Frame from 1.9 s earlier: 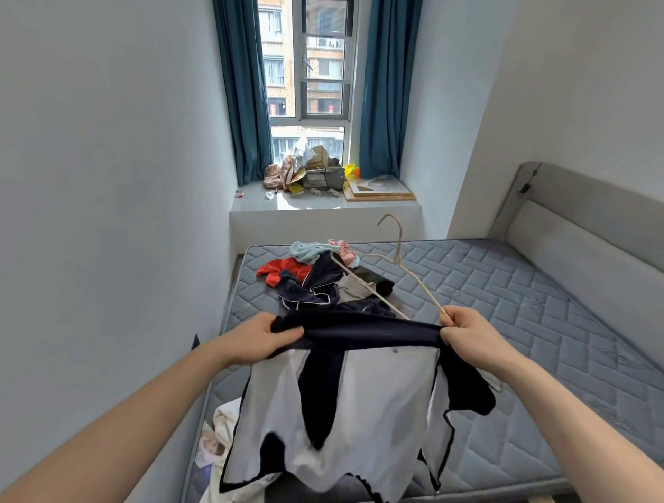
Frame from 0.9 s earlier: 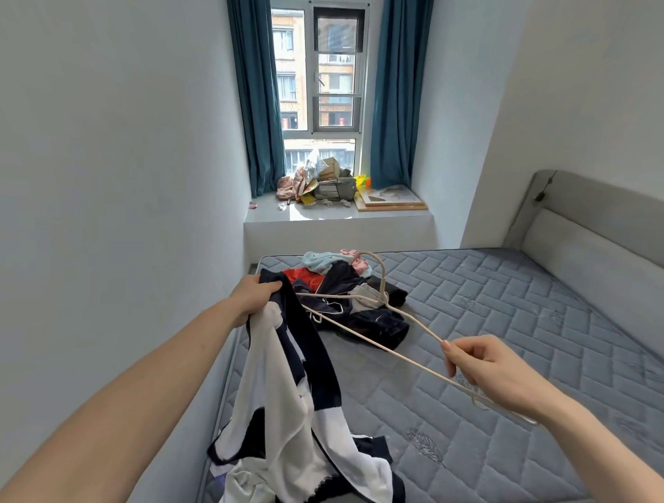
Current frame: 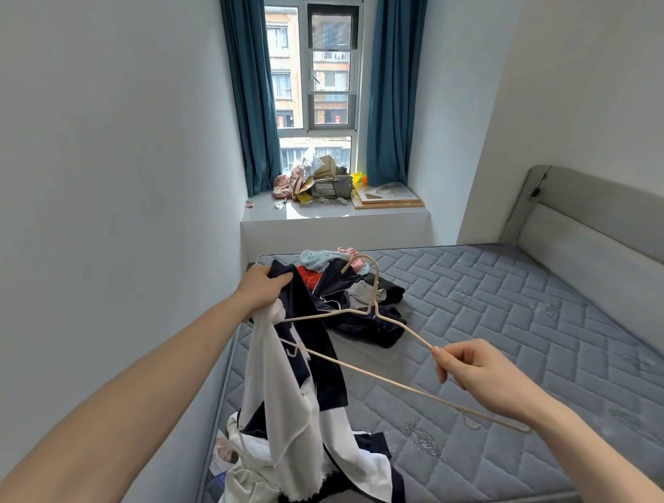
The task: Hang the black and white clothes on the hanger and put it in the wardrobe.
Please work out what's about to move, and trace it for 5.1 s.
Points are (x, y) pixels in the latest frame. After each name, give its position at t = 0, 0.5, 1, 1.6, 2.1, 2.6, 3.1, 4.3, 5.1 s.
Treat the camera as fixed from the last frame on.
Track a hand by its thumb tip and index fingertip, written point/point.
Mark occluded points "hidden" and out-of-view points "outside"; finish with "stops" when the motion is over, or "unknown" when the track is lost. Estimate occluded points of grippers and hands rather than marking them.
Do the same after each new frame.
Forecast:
black and white jacket: (301, 394) (299, 385) (320, 371) (360, 313) (334, 328) (330, 344) (343, 336) (438, 289) outside
beige hanger: (376, 342) (391, 327) (376, 327) (412, 277) (414, 279) (431, 275) (368, 265) (473, 175) outside
left hand: (289, 273)/(285, 286) (278, 261)/(273, 275) (318, 243)/(321, 252) (366, 243)/(379, 218) (354, 224)/(329, 231) (358, 231)/(347, 244) (305, 228)/(293, 243) (402, 192)/(391, 210) outside
right hand: (430, 345)/(444, 382) (449, 333)/(460, 369) (419, 335)/(429, 368) (443, 313)/(449, 352) (491, 334)/(457, 343) (369, 372)/(389, 363) (486, 271)/(480, 275) (552, 241)/(544, 230) outside

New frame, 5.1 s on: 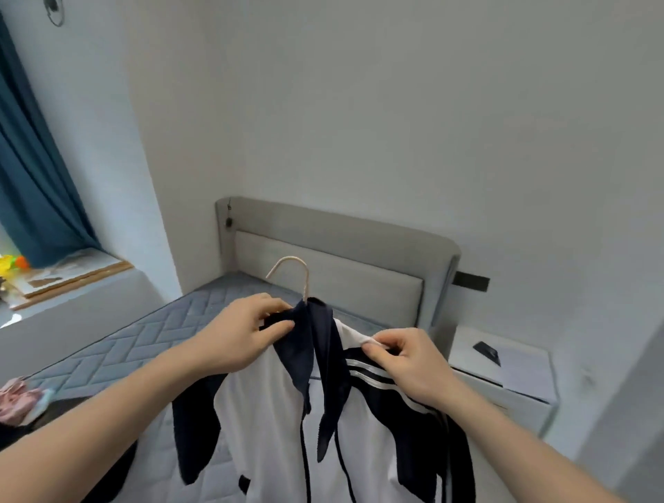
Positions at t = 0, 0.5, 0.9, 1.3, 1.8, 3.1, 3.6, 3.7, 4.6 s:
black and white jacket: (322, 410) (428, 398) (498, 414) (652, 490) outside outside outside outside outside
beige hanger: (306, 296) (440, 263) (524, 258) outside outside outside hidden outside hidden
left hand: (291, 325)/(299, 321) (464, 310)/(435, 304) (527, 297)/(521, 298) outside outside outside outside outside outside
right hand: (364, 342)/(391, 363) (482, 334)/(497, 361) (577, 355)/(580, 384) outside outside unknown

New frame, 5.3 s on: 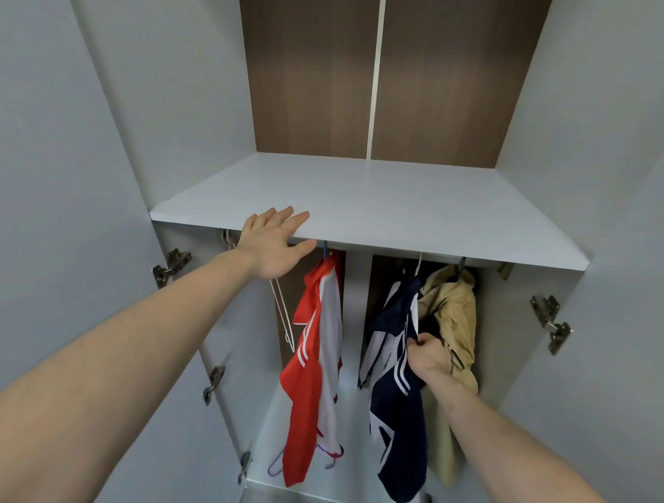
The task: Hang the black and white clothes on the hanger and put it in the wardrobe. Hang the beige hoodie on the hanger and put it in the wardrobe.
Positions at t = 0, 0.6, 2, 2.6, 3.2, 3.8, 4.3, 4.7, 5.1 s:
black and white jacket: (397, 384) (378, 443) (378, 443) (378, 443) (378, 443) hidden hidden hidden hidden
purple hanger: (311, 452) (311, 452) (286, 452) (256, 499) outside hidden hidden hidden hidden
left hand: (312, 237)/(306, 210) (268, 368)/(281, 333) outside outside outside unknown
right hand: (412, 340)/(411, 348) (345, 436)/(345, 414) (272, 490)/(275, 470) outside outside unknown

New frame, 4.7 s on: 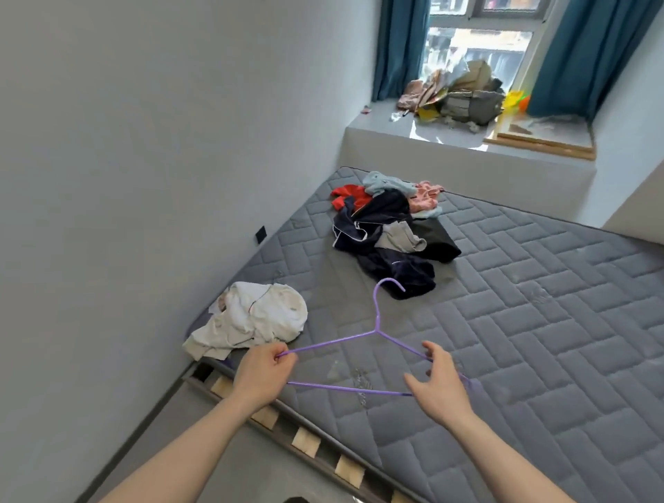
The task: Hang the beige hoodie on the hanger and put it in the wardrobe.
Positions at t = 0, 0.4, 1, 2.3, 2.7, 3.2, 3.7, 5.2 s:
purple hanger: (376, 359) (302, 331) (306, 294) (296, 216) (333, 205) (384, 176) (378, 152) (392, 91)
beige hoodie: (252, 319) (252, 319) (252, 311) (238, 205) (285, 230) (323, 284) (334, 281) (316, 228)
left hand: (286, 356)/(271, 368) (228, 327)/(224, 325) (250, 320)/(256, 321) (251, 67)/(260, 62) (279, 46)/(289, 41) (307, 231)/(319, 214) (298, 281)/(309, 287) (290, 168)/(279, 174)
right hand: (404, 377)/(417, 349) (337, 331)/(351, 342) (309, 309)/(308, 316) (263, 240)/(291, 230) (319, 221)/(327, 229) (368, 191)/(373, 201) (370, 168)/(368, 180) (373, 136)/(376, 132)

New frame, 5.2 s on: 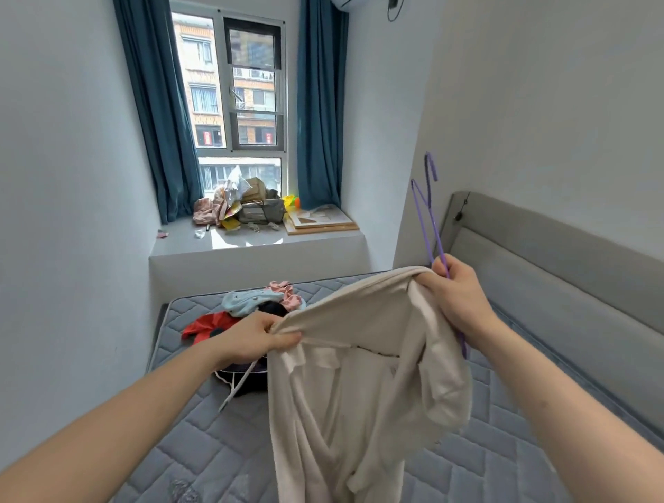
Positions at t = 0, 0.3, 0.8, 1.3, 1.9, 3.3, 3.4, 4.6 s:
purple hanger: (436, 244) (453, 259) (460, 230) (451, 298) (463, 262) (330, 344) (330, 349) (385, 329)
beige hoodie: (358, 384) (357, 384) (343, 383) (331, 358) (306, 385) (278, 384) (283, 377) (312, 364)
left hand: (301, 336)/(285, 348) (300, 297)/(287, 306) (297, 318)/(275, 322) (305, 239)/(311, 245) (280, 287)/(281, 303) (280, 252)/(290, 266) (289, 242)/(307, 246) (338, 263)/(319, 261)
right hand: (418, 277)/(448, 276) (437, 288)/(467, 290) (439, 259)/(474, 265) (412, 317)/(443, 328) (425, 277)/(457, 283) (363, 351)/(357, 377) (358, 356)/(352, 381) (409, 340)/(409, 348)

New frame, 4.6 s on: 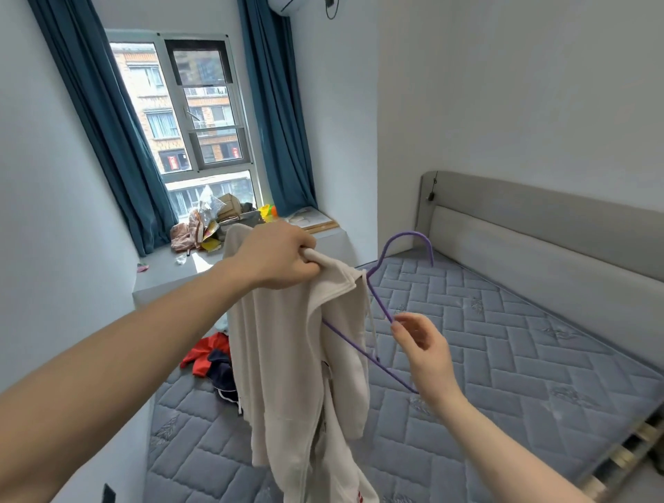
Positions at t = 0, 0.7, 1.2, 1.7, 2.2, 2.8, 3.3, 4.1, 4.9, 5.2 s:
purple hanger: (365, 316) (367, 240) (294, 260) (273, 200) (269, 160) (283, 191) (309, 163) (321, 156) (530, 180) outside
beige hoodie: (301, 363) (288, 343) (286, 343) (279, 268) (286, 275) (287, 293) (301, 292) (348, 297) (474, 314) (642, 320)
left hand: (309, 262)/(291, 264) (292, 214)/(271, 216) (228, 246)/(224, 254) (197, 187)/(194, 208) (212, 178)/(203, 203) (227, 184)/(215, 205) (271, 197)/(262, 178) (290, 267)/(285, 253) (413, 223)/(384, 242) (566, 224)/(513, 235)
right hand: (389, 323)/(392, 330) (325, 361)/(330, 372) (424, 242)/(424, 246) (319, 49)/(319, 59) (321, 198)/(331, 138) (354, 211)/(385, 225) (364, 216)/(390, 233) (377, 217)/(387, 244) (594, 249)/(636, 275) outside

